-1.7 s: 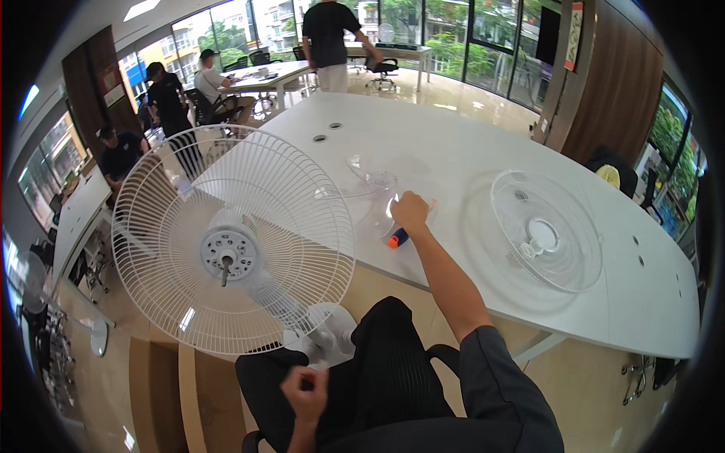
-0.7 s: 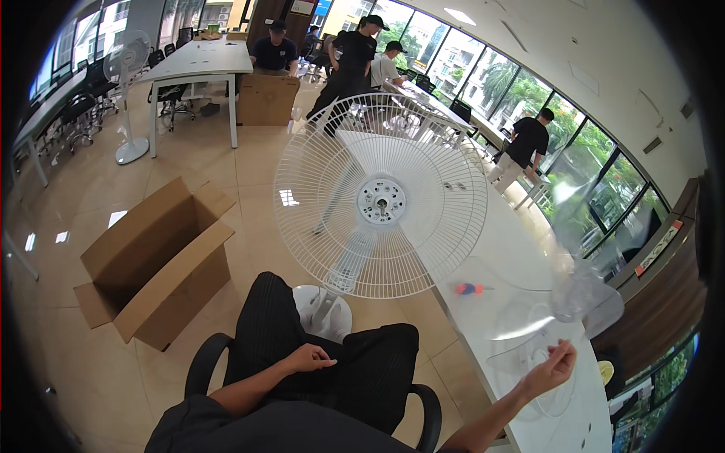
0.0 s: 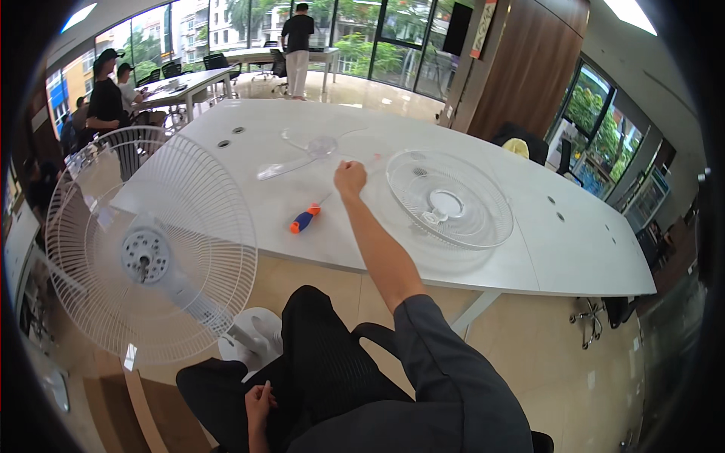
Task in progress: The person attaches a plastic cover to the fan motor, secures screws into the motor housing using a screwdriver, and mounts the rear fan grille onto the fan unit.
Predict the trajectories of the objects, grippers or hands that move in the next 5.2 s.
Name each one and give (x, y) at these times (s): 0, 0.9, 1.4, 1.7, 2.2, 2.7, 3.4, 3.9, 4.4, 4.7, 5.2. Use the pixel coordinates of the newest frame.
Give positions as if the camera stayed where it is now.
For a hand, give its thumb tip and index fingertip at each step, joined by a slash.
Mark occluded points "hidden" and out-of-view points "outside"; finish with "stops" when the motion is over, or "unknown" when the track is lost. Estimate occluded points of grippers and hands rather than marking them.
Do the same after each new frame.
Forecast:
clear plastic fan blade: (323, 147) (291, 170) stops
white pedestal fan body: (147, 255) (147, 255) (147, 255) (147, 255) (147, 255) (147, 255) (147, 255) (140, 260) (162, 253) (158, 259) (150, 268)
white rear fan grille: (145, 254) (145, 254) (145, 254) (145, 254) (145, 254) (145, 254) (145, 254) (136, 258) (112, 307) (106, 262) (108, 308)
small metal screw: hidden hidden hidden hidden hidden hidden hidden (305, 303) (248, 318) (236, 323) (227, 319)
left hand: (268, 383)/(272, 392) (282, 385)/(281, 393) (286, 385)/(284, 391) (288, 385)/(284, 389) (294, 380)/(290, 383) (288, 388)/(282, 391) (286, 385)/(281, 388) (225, 309)/(197, 315) (219, 324)/(200, 306) (219, 329)/(200, 300) (215, 326)/(187, 305)
right hand: (341, 161)/(342, 168) (408, 188)/(409, 183) (434, 209)/(439, 215) (444, 214)/(447, 221) (469, 214)/(462, 209) (436, 208)/(441, 205) (437, 181)/(442, 181) (306, 291)/(308, 290) (252, 313)/(252, 316) (238, 322)/(239, 321) (229, 322)/(229, 317)

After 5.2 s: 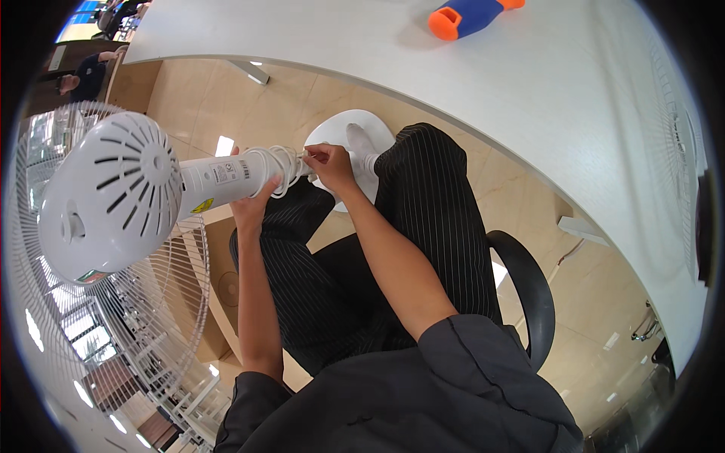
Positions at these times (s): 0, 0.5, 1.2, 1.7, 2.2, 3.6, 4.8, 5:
white pedestal fan body: (116, 198) (128, 184) (124, 181) (141, 198) (152, 184) (162, 169) stops
white rear fan grille: (102, 277) (109, 285) (100, 272) (85, 247) (86, 230) (93, 227) stops
left hand: (276, 183)/(234, 155) (170, 243)/(170, 224) (171, 296)/(171, 279) (219, 254)/(216, 238) (238, 226)/(234, 214) (301, 202)/(279, 182) stops
right hand: (304, 160)/(306, 151) (307, 161)/(307, 153) (305, 161)/(308, 156) (296, 155)/(308, 162) (306, 155)/(311, 155) (317, 156)/(323, 161) (313, 156)/(323, 157) (315, 148)/(319, 153)

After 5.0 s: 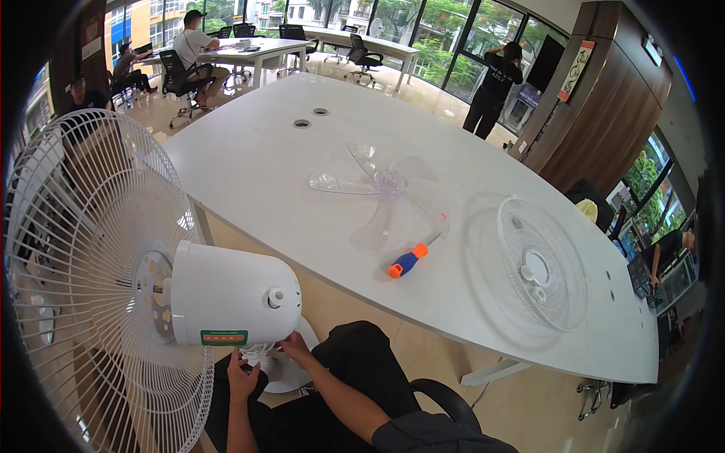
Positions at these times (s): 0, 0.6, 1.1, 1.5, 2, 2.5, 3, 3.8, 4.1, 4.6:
white pedestal fan body: (233, 297) (238, 295) (241, 290) (237, 294) (241, 278) (193, 274) (155, 272) (155, 265) (159, 263) (164, 268)

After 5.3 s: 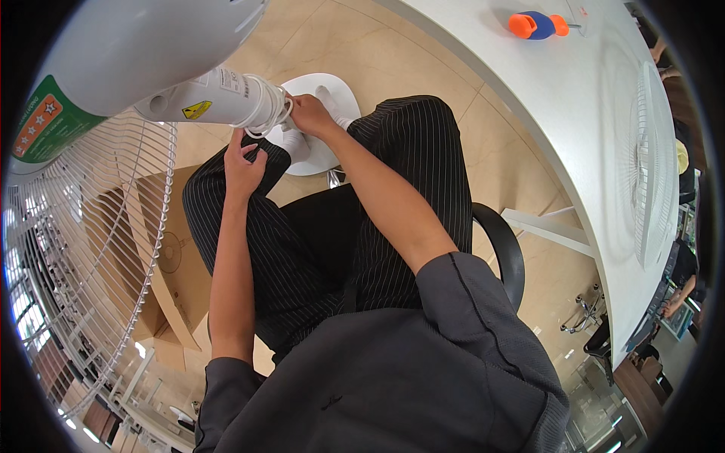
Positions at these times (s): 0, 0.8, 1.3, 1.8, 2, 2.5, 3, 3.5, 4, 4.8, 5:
white pedestal fan body: (136, 57) (137, 55) (138, 56) (216, 27) outside outside outside outside (129, 28) (74, 47) (72, 71)
white rear fan grille: (91, 232) (91, 232) (91, 232) (91, 232) (91, 232) (58, 105) hidden (69, 114) (58, 85) hidden hidden
left hand: (262, 149)/(246, 118) (260, 154)/(241, 121) (265, 154)/(246, 119) (231, 169)/(216, 135) (188, 171)/(177, 150) (116, 200)/(111, 167) (50, 147)/(45, 113) (77, 107)/(72, 81) unknown
right hand: (287, 96)/(288, 117) (281, 102)/(290, 122) (288, 106)/(281, 110) (313, 100)/(320, 96) (237, 145)/(277, 82) (202, 121)/(227, 49) (212, 103)/(218, 58) (225, 98)/(206, 32) (299, 10)/outside (426, 57)/(358, 25) (453, 103)/(512, 35)

